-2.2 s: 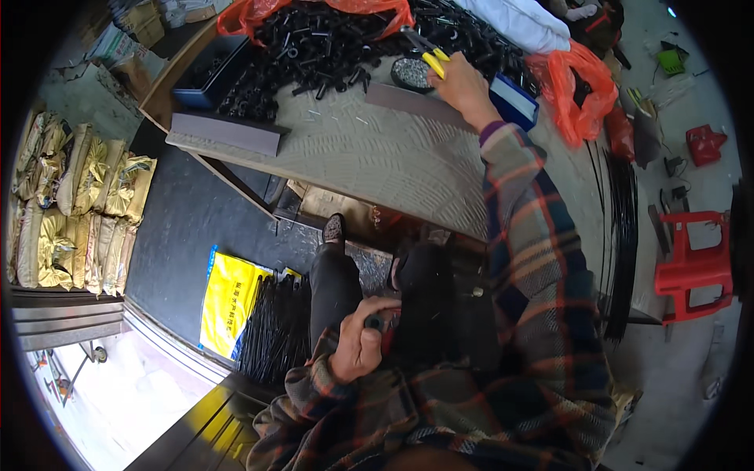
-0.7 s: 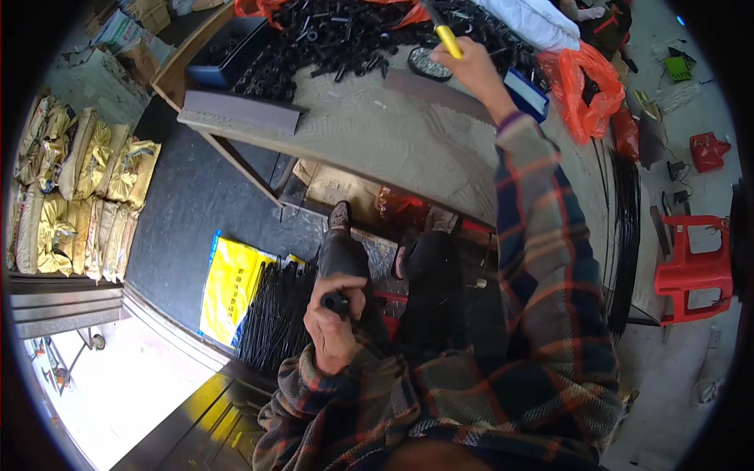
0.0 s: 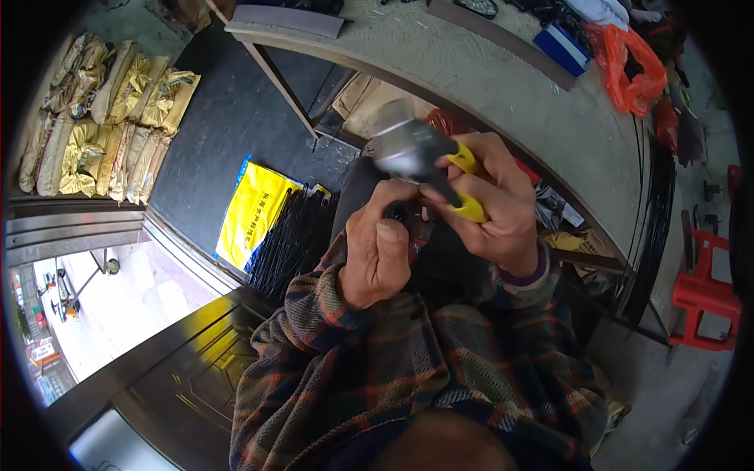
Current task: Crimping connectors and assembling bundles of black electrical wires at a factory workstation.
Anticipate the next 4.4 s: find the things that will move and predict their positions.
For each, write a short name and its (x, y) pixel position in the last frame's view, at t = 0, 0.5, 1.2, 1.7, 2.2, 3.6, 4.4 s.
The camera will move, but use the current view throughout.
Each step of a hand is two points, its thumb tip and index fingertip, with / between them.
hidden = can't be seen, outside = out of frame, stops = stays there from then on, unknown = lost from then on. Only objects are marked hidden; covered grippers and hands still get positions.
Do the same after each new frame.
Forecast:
yellow-handled end-cutting pliers: (438, 168) (511, 190) (446, 172) (429, 198) (416, 186) (560, 109) (597, 140)
black rib assembly with round plastic hub: (399, 215) (410, 223) (365, 208) (359, 202) (357, 203) (167, 252) hidden
left hand: (393, 219)/(418, 192) (395, 231)/(425, 204) (353, 219)/(388, 193) (347, 215)/(385, 189) (350, 212)/(385, 177) (114, 339)/(127, 263) (324, 185)/(318, 168)
right hand: (437, 194)/(442, 185) (432, 232)/(437, 219) (391, 213)/(394, 196) (471, 189)/(461, 175) (491, 177)/(481, 164) (578, 130)/(584, 111) (639, 216)/(650, 222)

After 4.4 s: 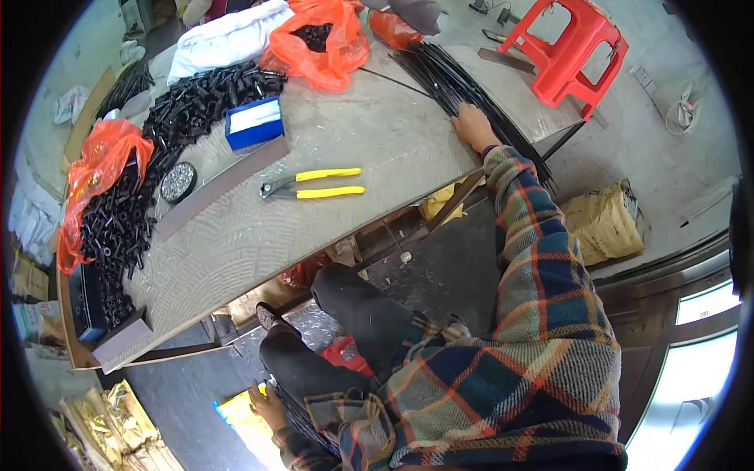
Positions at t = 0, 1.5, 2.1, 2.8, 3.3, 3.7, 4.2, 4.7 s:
bundle of thin black ribs: hidden (440, 12) (246, 75) (172, 289) (184, 292) (178, 273) (169, 274) (228, 275)
single thin black rib: hidden hidden hidden hidden hidden (168, 189) (476, 150) hidden
left hand: (269, 386)/(253, 380) (283, 378)/(274, 372) (300, 207)/(268, 174) (161, 280)/(173, 229) (171, 276)/(180, 232) (164, 237)/(166, 214) (171, 237)/(160, 198) (247, 276)/(233, 242)
right hand: (453, 119)/(465, 108) outside (241, 106)/(252, 96) (209, 286)/(207, 288) (215, 277)/(228, 282) (220, 215)/(225, 223) (468, 119)/(473, 122) (276, 303)/(260, 305)

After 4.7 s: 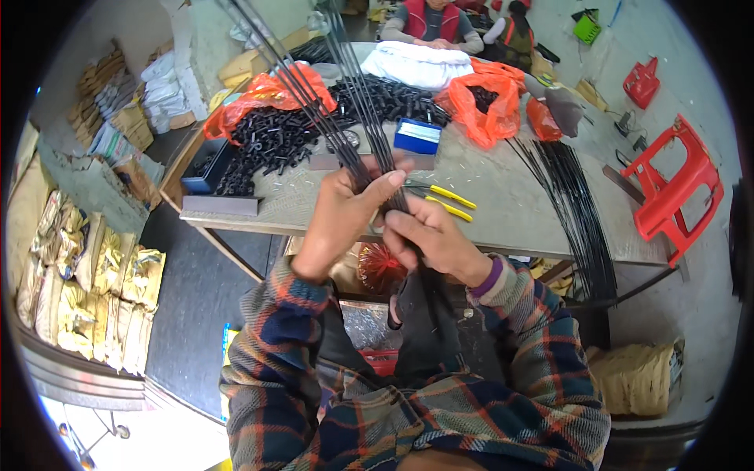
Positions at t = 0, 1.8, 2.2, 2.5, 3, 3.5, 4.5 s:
bundle of thin black ribs: (379, 188) (367, 214) (370, 209) (370, 219) stops
left hand: (392, 193)/(392, 176) (377, 246)/(382, 201) (367, 228)/(382, 200) (360, 221)/(385, 196) (356, 219)/(378, 194) (356, 219)/(379, 194) (379, 239)/(382, 196)
right hand: (396, 219)/(380, 221) (385, 271)/(385, 259) (421, 129)/(422, 130) (428, 120)/(428, 121) (400, 152)/(393, 149) (404, 154)/(393, 149) (389, 146)/(387, 145)

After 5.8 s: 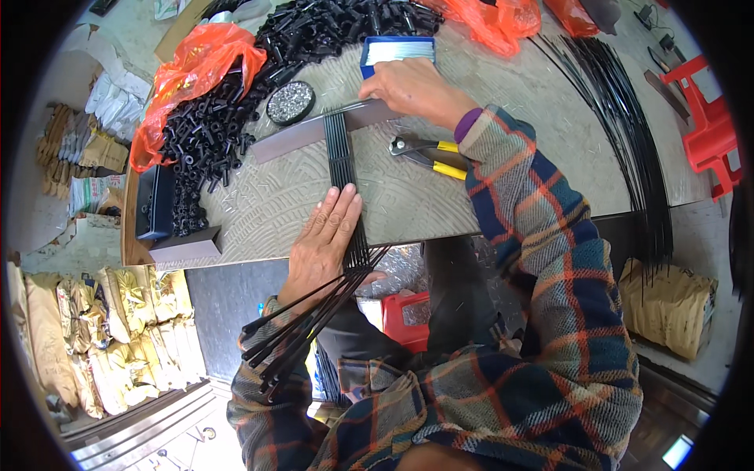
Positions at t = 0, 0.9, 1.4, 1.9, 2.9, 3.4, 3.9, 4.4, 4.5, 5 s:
bundle of thin black ribs: (356, 241) (355, 242) (355, 241) (356, 214) (332, 309) (324, 313) (328, 323) (320, 315) (321, 318) (332, 300)
thin silver wire: hidden hidden hidden hidden (347, 253) (314, 249) (339, 256) (339, 263) (338, 276) (313, 278)
left hand: (381, 275)/(358, 198) (380, 275)/(359, 198) (381, 272)/(364, 197) (380, 245)/(366, 189) (334, 277)/(331, 204) (319, 267)/(330, 226) (338, 280)/(346, 244) (336, 286)/(347, 251) (335, 290)/(346, 255) (346, 308)/(337, 236)
right hand: (383, 93)/(379, 96) (358, 96)/(349, 94) (362, 94)/(364, 93) (411, 46)/(415, 44) (399, 242)/(376, 248) (397, 235)/(346, 248) (398, 243)/(377, 248) (397, 253)/(381, 261) (392, 265)/(374, 274) (386, 261)/(353, 278)

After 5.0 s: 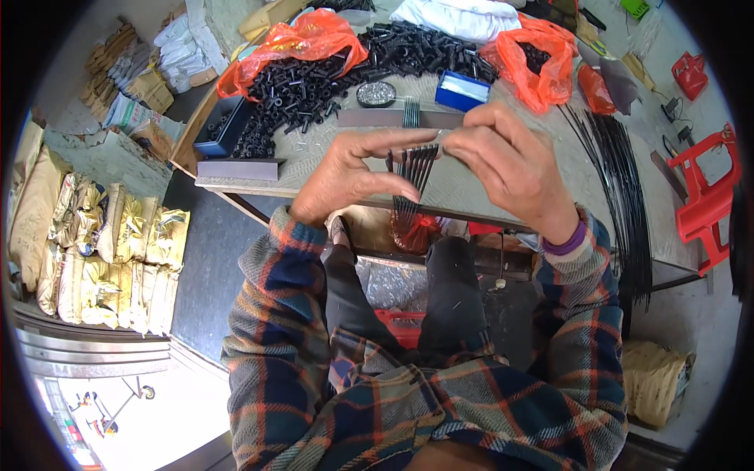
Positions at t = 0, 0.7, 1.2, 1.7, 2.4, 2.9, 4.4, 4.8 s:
bundle of thin black ribs: (410, 186) (409, 192) (410, 169) (459, 258) (387, 254) (405, 273) hidden hidden
thin silver wire: (424, 145) (414, 155) (380, 167) hidden hidden hidden hidden hidden
left hand: (419, 194)/(432, 143) (422, 191)/(426, 148) (428, 219)/(440, 164) (431, 244)/(445, 210) (396, 294)/(393, 287) (394, 296)/(393, 279) (403, 243)/(410, 233) (375, 246)/(382, 241)
right hand: (465, 151)/(456, 139) (464, 160)/(449, 143) (422, 175)/(409, 149) (563, 375)/(558, 369) (405, 335)/(396, 329) (402, 320)/(395, 313) (346, 98)/(336, 89) (412, 189)/(406, 184)

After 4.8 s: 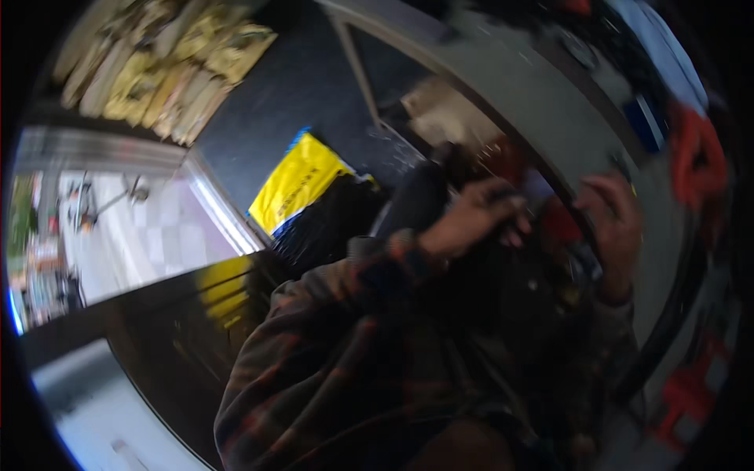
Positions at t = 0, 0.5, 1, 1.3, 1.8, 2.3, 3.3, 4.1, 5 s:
bundle of thin black ribs: hidden (473, 320) (481, 320) (485, 329) (485, 332) (486, 333) (479, 290) (470, 294) (476, 342)
thin silver wire: hidden (526, 229) (531, 228) (529, 235) (526, 241) (522, 242) (509, 213) (509, 210) (546, 256)
thin silver wire: hidden (539, 227) (542, 228) (548, 240) (548, 245) (548, 248) (513, 207) (516, 206) (551, 250)
left hand: (518, 202)/(523, 200) (533, 234)/(539, 226) (538, 237)/(544, 228) (542, 249)/(549, 236) (541, 249)/(552, 237) (537, 248)/(553, 241) (518, 225)/(522, 234) (522, 220)/(524, 232) (527, 256)/(525, 250)
right hand: (592, 185)/(589, 175) (562, 251)/(566, 234) (563, 259)/(567, 240) (563, 260)/(570, 250) (564, 262)/(573, 256) (564, 260)/(572, 252) (621, 70)/(620, 68) (538, 26)/(555, 31) (571, 224)/(562, 212)

